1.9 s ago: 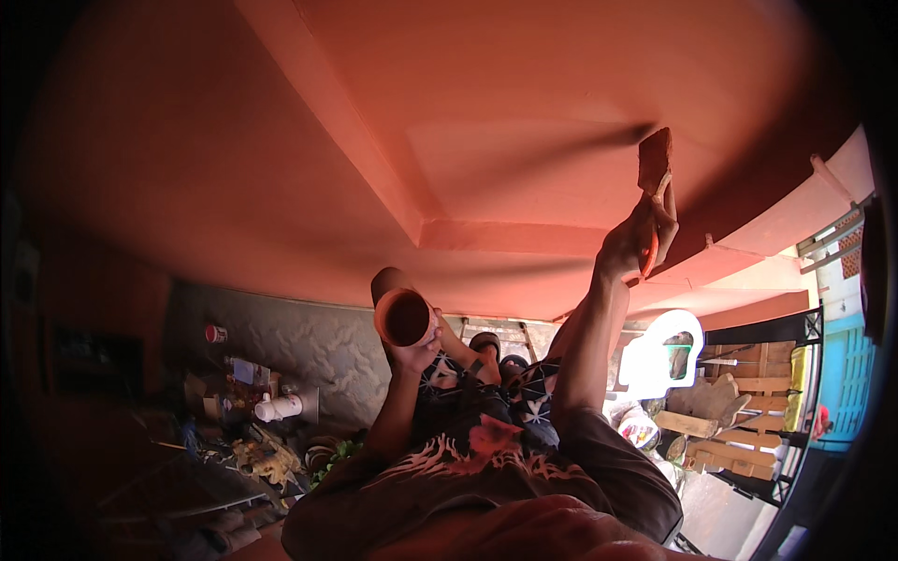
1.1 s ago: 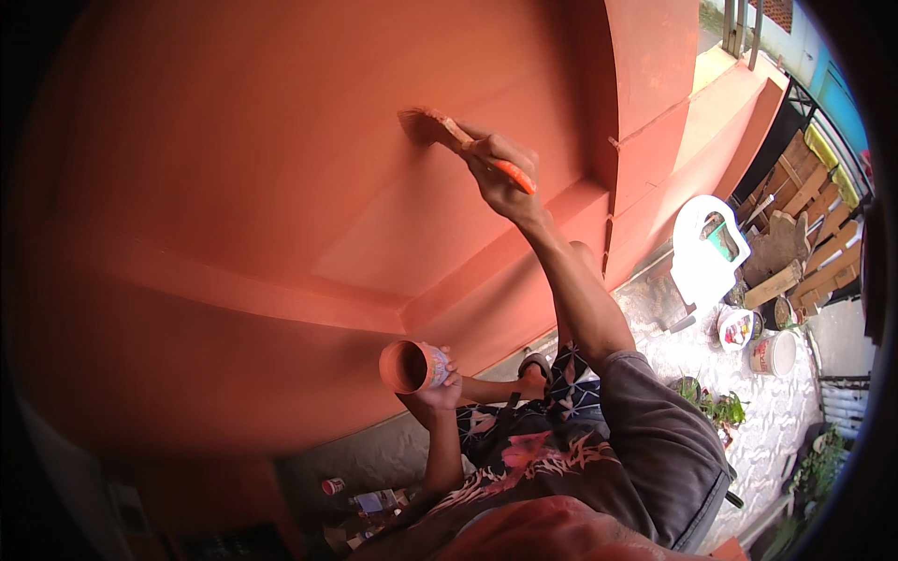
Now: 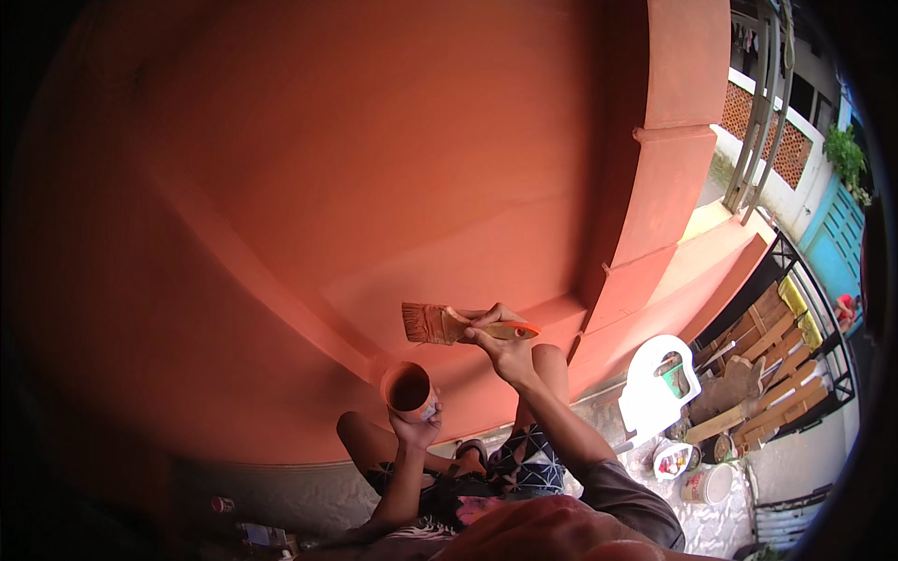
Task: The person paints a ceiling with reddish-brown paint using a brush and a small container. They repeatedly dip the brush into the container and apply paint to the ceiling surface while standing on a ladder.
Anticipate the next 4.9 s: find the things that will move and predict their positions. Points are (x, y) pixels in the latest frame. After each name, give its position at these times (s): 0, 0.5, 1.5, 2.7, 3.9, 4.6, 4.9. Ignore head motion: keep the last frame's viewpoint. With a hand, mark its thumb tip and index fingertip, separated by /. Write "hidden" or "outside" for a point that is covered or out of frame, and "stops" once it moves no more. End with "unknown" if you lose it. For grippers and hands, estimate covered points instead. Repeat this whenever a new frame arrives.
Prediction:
paintbrush with orange-tipped wooden handle: (463, 327) (477, 334) (424, 409) (454, 388) (500, 406) (505, 402) (481, 388)
small patterned paint cup: (410, 391) (439, 390) (431, 417) (452, 408) (485, 408) (498, 413) (485, 406)
left hand: (391, 395)/(423, 381) (401, 396)/(426, 383) (392, 408)/(421, 389) (413, 403)/(434, 386) (448, 391)/(481, 384) (457, 395)/(491, 389) (447, 393)/(484, 387)
right hand: (468, 328)/(473, 326) (493, 335)/(507, 328) (421, 424)/(409, 416) (446, 388)/(450, 386) (512, 411)/(500, 411) (505, 405)/(503, 410) (493, 395)/(484, 394)

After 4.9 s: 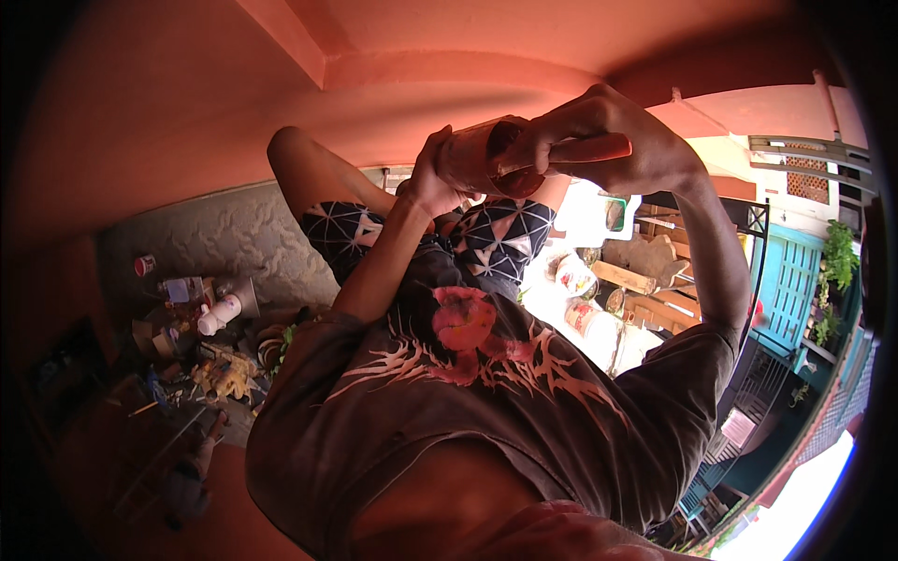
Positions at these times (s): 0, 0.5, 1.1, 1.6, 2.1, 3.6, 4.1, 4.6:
paintbrush with orange-tipped wooden handle: (550, 153) (531, 140) (581, 109) (538, 101) (610, 59) outside (713, 76) (700, 63)
small patterned paint cup: (487, 158) (475, 136) (473, 119) (447, 102) (405, 104) (325, 107) (334, 106) (328, 112)
left hand: (442, 124)/(493, 134) (435, 116)/(487, 125) (428, 100)/(481, 106) (405, 85)/(457, 92) (374, 101)/(420, 95) (309, 117)/(354, 102) (322, 113)/(364, 94) (314, 118)/(357, 101)
right hand: (562, 169)/(553, 164) (538, 174)/(501, 111) (609, 110)/(614, 111) (577, 111)/(568, 105) (628, 87)/(632, 86) (537, 1)/(544, 6) (704, 64)/(708, 65) (688, 52)/(693, 54)

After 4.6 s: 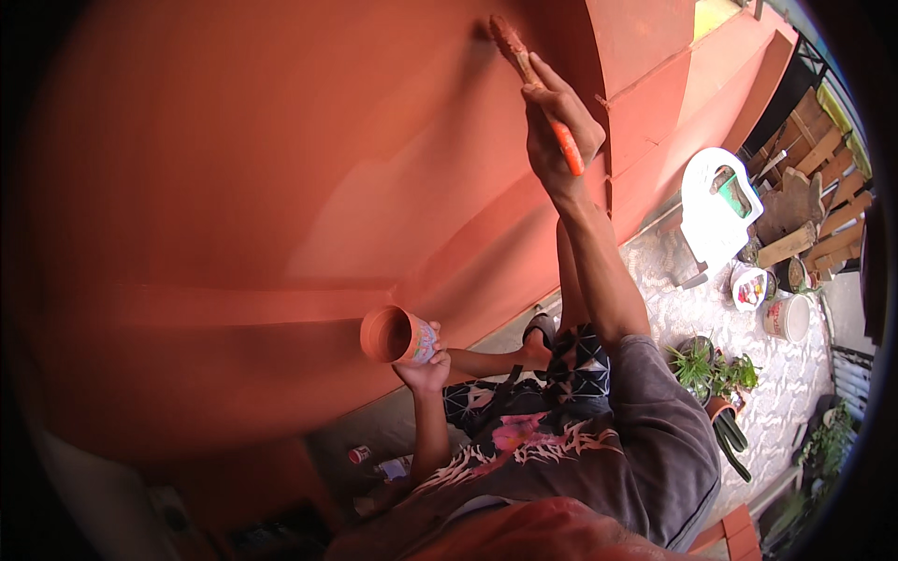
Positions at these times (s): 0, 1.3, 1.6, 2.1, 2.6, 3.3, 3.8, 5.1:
paintbrush with orange-tipped wooden handle: (535, 87) (329, 258) (470, 134) (332, 285) (460, 161) (378, 226) (376, 224) (398, 206)
small patterned paint cup: (397, 337) (384, 368) (387, 370) (393, 381) (402, 382) (408, 385) (408, 382) (385, 358)
left hand: (390, 345)/(413, 318) (381, 378)/(395, 350) (381, 380)/(393, 353) (387, 393)/(396, 362) (398, 391)/(403, 363) (400, 392)/(404, 365) (399, 389)/(407, 363) (386, 363)/(397, 335)
right hand: (519, 94)/(519, 94) (342, 264)/(339, 265) (462, 146)/(459, 144) (342, 291)/(340, 291) (454, 172)/(453, 170) (378, 240)/(376, 240) (376, 239)/(375, 240) (399, 220)/(404, 219)

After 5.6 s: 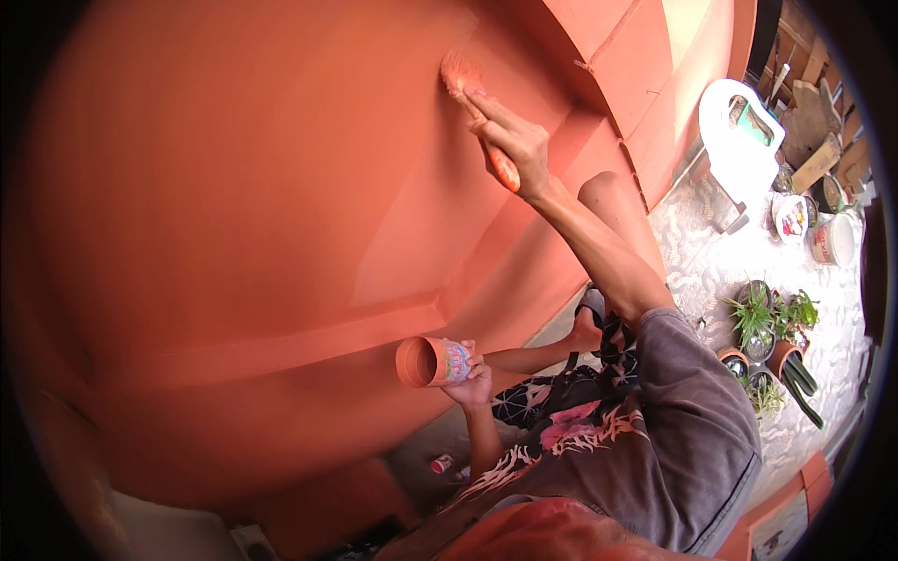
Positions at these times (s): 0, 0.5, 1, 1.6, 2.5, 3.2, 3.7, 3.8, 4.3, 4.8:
paintbrush with orange-tipped wooden handle: (478, 118) (536, 68) (471, 138) (456, 197) (464, 150) (435, 254) (499, 273) (497, 275) (486, 335) (500, 341)
small patterned paint cup: (432, 362) (434, 362) (435, 362) (439, 369) (450, 377) (466, 357) (519, 326) (515, 325) (522, 333) (528, 333)
left hand: (436, 365)/(443, 338) (440, 367)/(447, 337) (441, 367)/(447, 338) (444, 372)/(448, 344) (447, 390)/(459, 360) (455, 378)/(466, 345) (493, 350)/(509, 319) (493, 344)/(510, 315) (498, 343)/(506, 316) (495, 346)/(514, 312)
right hand: (480, 126)/(483, 127) (524, 68)/(526, 69) (476, 151)/(477, 150) (463, 196)/(465, 195) (468, 159)/(469, 157) (443, 257)/(445, 257) (496, 262)/(506, 255) (499, 262)/(507, 257) (479, 322)/(488, 316) (498, 337)/(506, 329)

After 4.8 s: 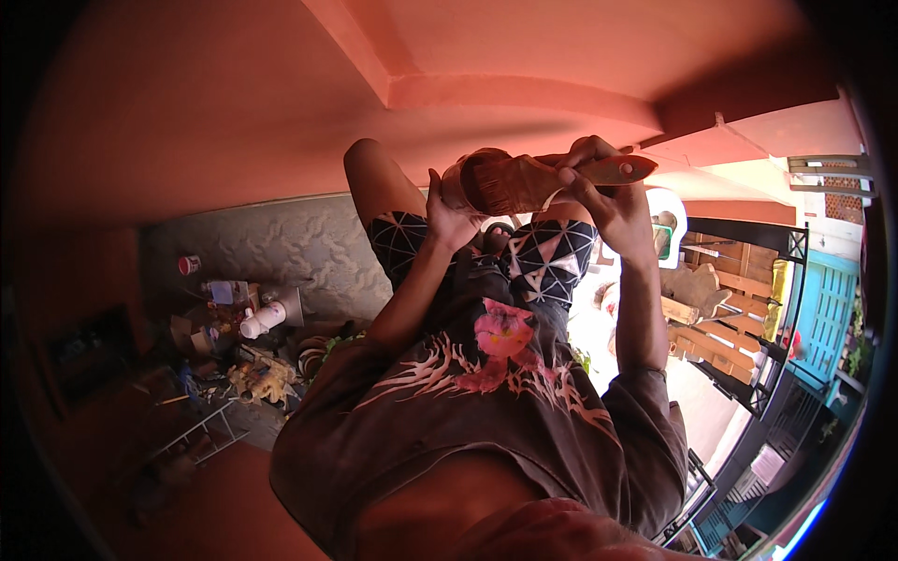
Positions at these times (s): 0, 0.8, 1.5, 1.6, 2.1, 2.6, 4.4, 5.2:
paintbrush with orange-tipped wooden handle: (550, 177) (525, 188) (501, 199) (494, 205) (527, 194) (545, 187) (580, 240) (595, 162)
small patterned paint cup: (471, 185) (477, 196) (474, 198) (477, 195) (483, 196) (504, 196) (516, 216) (500, 167)
left hand: (427, 169)/(475, 156) (442, 170)/(485, 162) (440, 174)/(481, 161) (440, 174)/(480, 161) (439, 170)/(488, 160) (459, 167)/(495, 160) (481, 178)/(519, 183) (461, 147)/(507, 148)
right hand: (560, 173)/(565, 173) (511, 188)/(515, 184) (488, 203)/(486, 193) (485, 205)/(479, 192) (512, 194)/(520, 188) (540, 179)/(550, 172) (602, 253)/(583, 246) (621, 163)/(622, 161)

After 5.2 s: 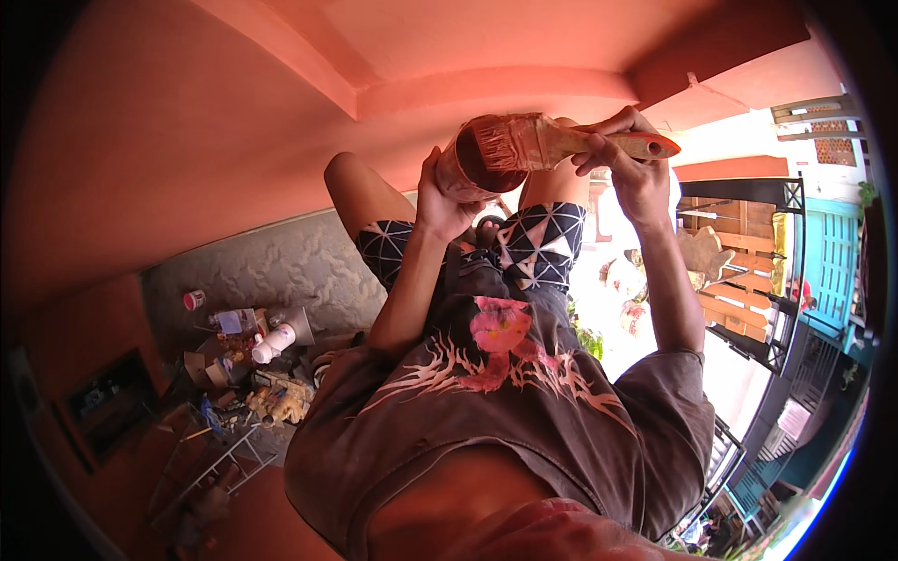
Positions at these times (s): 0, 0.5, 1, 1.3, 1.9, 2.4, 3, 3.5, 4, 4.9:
paintbrush with orange-tipped wooden handle: (564, 142) (555, 158) (560, 165) (554, 150) (527, 138) (516, 57) (493, 35) (586, 34) (624, 44) (681, 69)
small patterned paint cup: (476, 161) (463, 166) (453, 169) (451, 162) (426, 160) (365, 173) (347, 194) (353, 185) (357, 176) (373, 163)
left hand: (434, 148)/(480, 142) (424, 149)/(468, 148) (414, 148)/(460, 145) (416, 146)/(459, 142) (394, 149)/(440, 142) (346, 173)/(387, 157) (331, 193)/(367, 173) (338, 185)/(379, 169) (346, 175)/(382, 154) (366, 162)/(400, 146)
right hand: (591, 138)/(592, 136) (611, 151)/(589, 147) (618, 171)/(581, 160) (600, 144)/(582, 140) (547, 130)/(547, 120) (519, 67)/(518, 54) (491, 41)/(496, 41) (570, 37)/(577, 30) (616, 40)/(623, 40) (674, 60)/(678, 56)

